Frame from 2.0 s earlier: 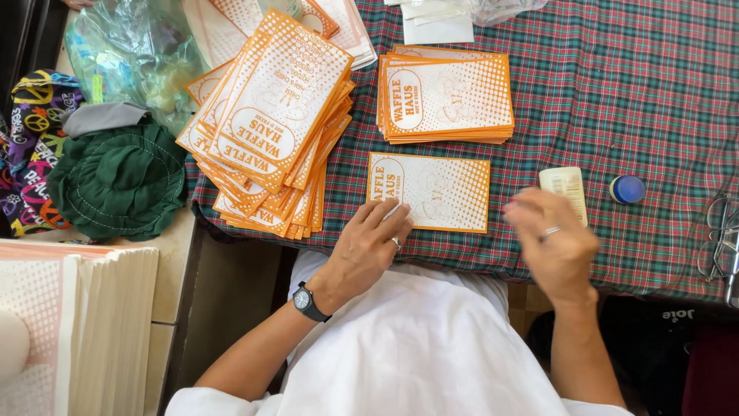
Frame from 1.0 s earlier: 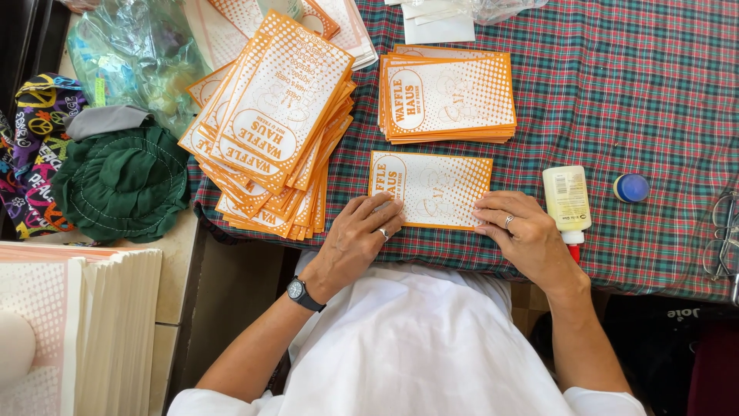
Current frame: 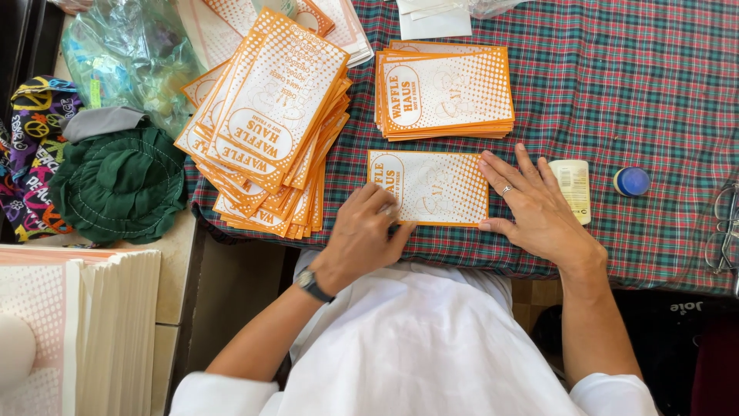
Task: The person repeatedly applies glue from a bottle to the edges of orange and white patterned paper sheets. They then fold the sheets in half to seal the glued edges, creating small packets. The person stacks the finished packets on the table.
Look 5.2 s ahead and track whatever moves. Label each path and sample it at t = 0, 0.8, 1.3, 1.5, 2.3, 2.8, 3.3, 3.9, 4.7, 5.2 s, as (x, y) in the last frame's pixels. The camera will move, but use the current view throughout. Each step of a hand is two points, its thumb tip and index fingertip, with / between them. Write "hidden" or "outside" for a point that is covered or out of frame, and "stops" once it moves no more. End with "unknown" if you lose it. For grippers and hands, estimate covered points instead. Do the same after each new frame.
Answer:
glue bottle with red nozzle: (572, 191) (572, 191) (572, 191) (572, 191) (572, 191) (572, 191) (580, 195) (538, 180) (566, 220) (483, 229)
orange and white paper packet: (427, 188) (437, 186) (400, 198) (275, 97) (266, 94) stops
orange and white paper packet: (448, 91) (448, 91) (441, 117) (425, 181) (428, 193) (426, 194) (427, 187) stops
left hand: (412, 222)/(397, 222) (366, 176)/(360, 156) (337, 199)/(342, 191) (230, 86)/(216, 51) (413, 219)/(412, 212) (472, 256)/(472, 253) (464, 207)/(447, 163) (470, 232)/(446, 155) (462, 223)/(447, 158) (444, 190)/(444, 162)
right hand: (480, 228)/(480, 163) (485, 223)/(484, 172) (483, 149)/(468, 140) (474, 211)/(452, 205) (515, 204)/(505, 198) (485, 194)/(455, 181) (567, 193)/(585, 176) (528, 183)/(555, 175) (559, 225)/(586, 213) (475, 235)/(502, 221)

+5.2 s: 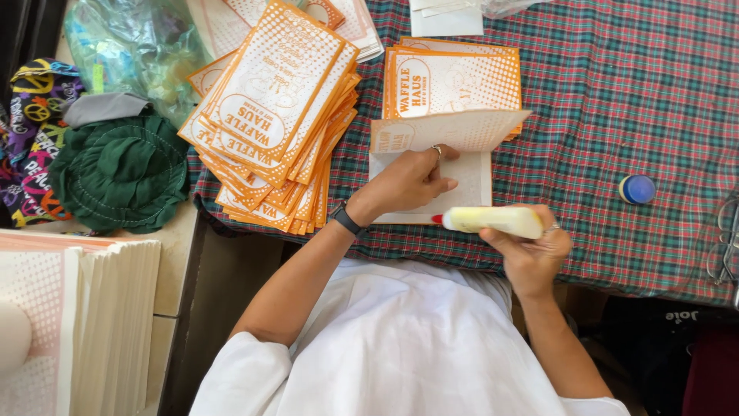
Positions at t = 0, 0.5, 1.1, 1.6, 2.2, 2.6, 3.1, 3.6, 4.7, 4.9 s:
glue bottle with red nozzle: (491, 221) (470, 207) (577, 189) stops
orange and white paper packet: (432, 179) (431, 178) (431, 183) (430, 182) (428, 183) (428, 183) (427, 181) (413, 218) (293, 80) (293, 80)
orange and white paper packet: (456, 84) (456, 84) (456, 84) (456, 84) (456, 84) (456, 84) (456, 84) (456, 99) (447, 183) (446, 181)
left hand: (451, 183)/(452, 155) (449, 178)/(455, 170) (405, 221)/(410, 214) (404, 217)/(406, 207) (402, 219)/(405, 211) (462, 193)/(469, 178) (361, 173)/(370, 143) (417, 262)/(444, 205) (425, 228)/(434, 177) (439, 228)/(442, 179)
right hand: (480, 229)/(507, 216) (466, 219)/(490, 197) (508, 209)/(503, 209) (481, 217)/(473, 210) (474, 215)/(474, 178) (473, 220)/(475, 152) (476, 225)/(476, 156) (481, 140)/(466, 118) (513, 206)/(516, 183) (509, 208)/(507, 199)

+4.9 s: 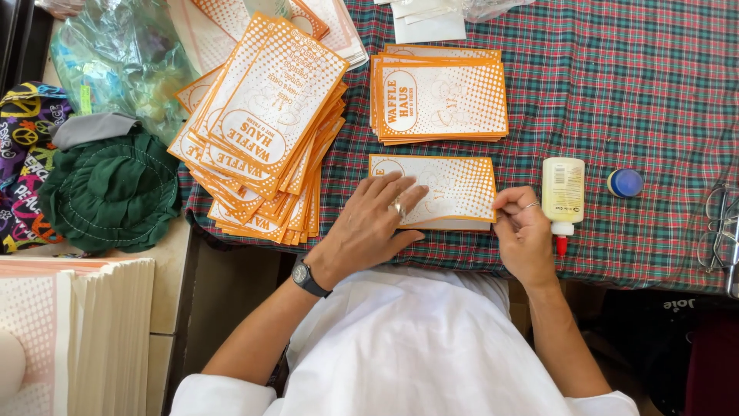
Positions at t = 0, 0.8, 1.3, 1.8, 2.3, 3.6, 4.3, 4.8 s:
glue bottle with red nozzle: (563, 194) (569, 192) (545, 189) (543, 177) (558, 223) (557, 204) stops
left hand: (427, 238)/(428, 190) (469, 218)/(456, 179) (470, 237)/(465, 155) (465, 251)/(464, 157) (466, 233)/(465, 157) (426, 258)/(426, 262) (403, 225)/(405, 214) (405, 227)/(405, 217)
right hand: (497, 213)/(495, 205) (568, 195)/(579, 174) (537, 195)/(567, 185) (536, 183)/(568, 177) (551, 231)/(584, 221) (567, 196)/(593, 169) (471, 225)/(462, 220) (474, 228)/(469, 196)

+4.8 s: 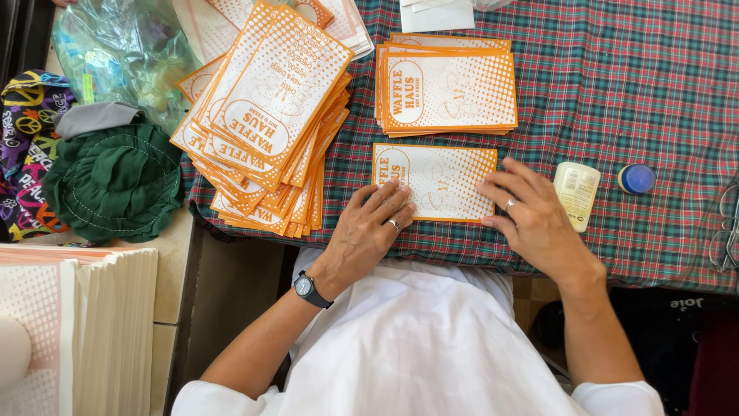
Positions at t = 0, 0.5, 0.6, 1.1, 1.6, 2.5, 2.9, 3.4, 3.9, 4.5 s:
glue bottle with red nozzle: (576, 196) (576, 196) (576, 196) (576, 196) (576, 196) (576, 196) (576, 196) (576, 196) (593, 176) (547, 153)
orange and white paper packet: (434, 183) (430, 178) (429, 177) (433, 181) (427, 222) (271, 90) stops
orange and white paper packet: (450, 90) (450, 90) (450, 90) (450, 90) (453, 103) (431, 184) (433, 188) (426, 179) (420, 182) (420, 179)
left hand: (412, 218)/(412, 207) (476, 194)/(478, 156) (470, 182)/(469, 161) (358, 170)/(353, 139) (418, 244)/(443, 217) (429, 220)/(432, 187) (408, 178)/(404, 186) (460, 192)/(439, 202) (462, 198)/(439, 172) (467, 226)/(440, 171)
right hand: (483, 219)/(478, 187) (481, 218)/(479, 151) (478, 218)/(479, 151) (485, 220)/(482, 151) (487, 140)/(473, 117) (509, 210)/(499, 181) (515, 200)/(486, 206) (543, 191)/(549, 165) (575, 181)/(605, 159) (528, 155)/(558, 154)

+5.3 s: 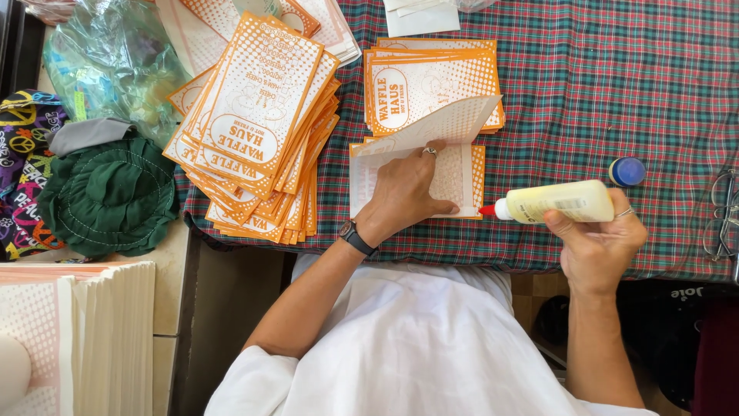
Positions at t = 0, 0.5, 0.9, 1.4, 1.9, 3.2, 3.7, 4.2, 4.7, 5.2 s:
glue bottle with red nozzle: (555, 203) (479, 212) (398, 213) (560, 184) (558, 187) (559, 175) stops
orange and white paper packet: (412, 179) (412, 178) (412, 171) (403, 177) (407, 185) (406, 177) (427, 210) (443, 221) (405, 185) (404, 183)
left hand: (456, 210)/(439, 147) (436, 173)/(437, 152) (435, 159)/(443, 154) (457, 225)/(449, 215) (412, 150)/(364, 50) (388, 214)/(393, 202) (396, 210)/(400, 202) (391, 205)/(400, 203) (377, 223)/(386, 207) (392, 250)/(400, 212)
right hand: (549, 211)/(576, 199) (472, 219)/(496, 205) (391, 222)/(407, 201) (576, 166)/(589, 148) (564, 171)/(587, 146) (462, 209)/(454, 203) (482, 208)/(480, 201) (505, 209)/(513, 204) (450, 230)/(450, 220) (485, 197)/(459, 191)

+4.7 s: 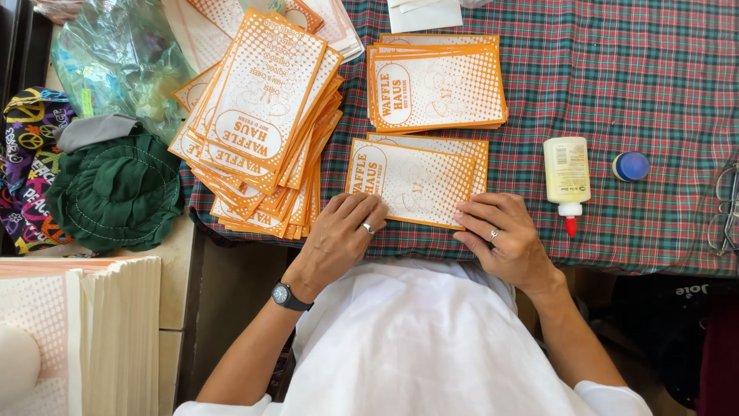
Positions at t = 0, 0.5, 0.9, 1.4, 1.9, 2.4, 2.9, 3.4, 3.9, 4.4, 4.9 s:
glue bottle with red nozzle: (567, 173) (567, 173) (567, 173) (567, 173) (567, 173) (567, 173) (567, 173) (565, 178) (623, 176) (573, 172) (614, 171)
orange and white paper packet: (411, 184) (410, 182) (412, 183) (402, 182) (409, 188) (400, 225) (248, 83) stops
orange and white paper packet: (450, 153) (450, 153) (450, 153) (450, 153) (450, 153) (423, 173) (446, 179) (453, 182) (442, 183) stops
left hand: (383, 221)/(392, 205) (397, 248)/(406, 210) (405, 250)/(405, 215) (442, 181)/(446, 177) (351, 171)/(349, 144) (393, 244)/(417, 222) (298, 109)/(278, 107) (433, 211)/(436, 195) (402, 192)/(410, 203) (405, 166)/(410, 162) (443, 194)/(444, 209)
right hand: (456, 228)/(456, 219) (491, 196)/(465, 190) (476, 178)/(474, 148) (451, 198)/(458, 161) (443, 203)/(461, 162) (454, 199)/(463, 155) (481, 200)/(484, 181) (563, 182)/(613, 154) (611, 186)/(636, 158) (553, 180)/(584, 160) (594, 179)/(616, 168)

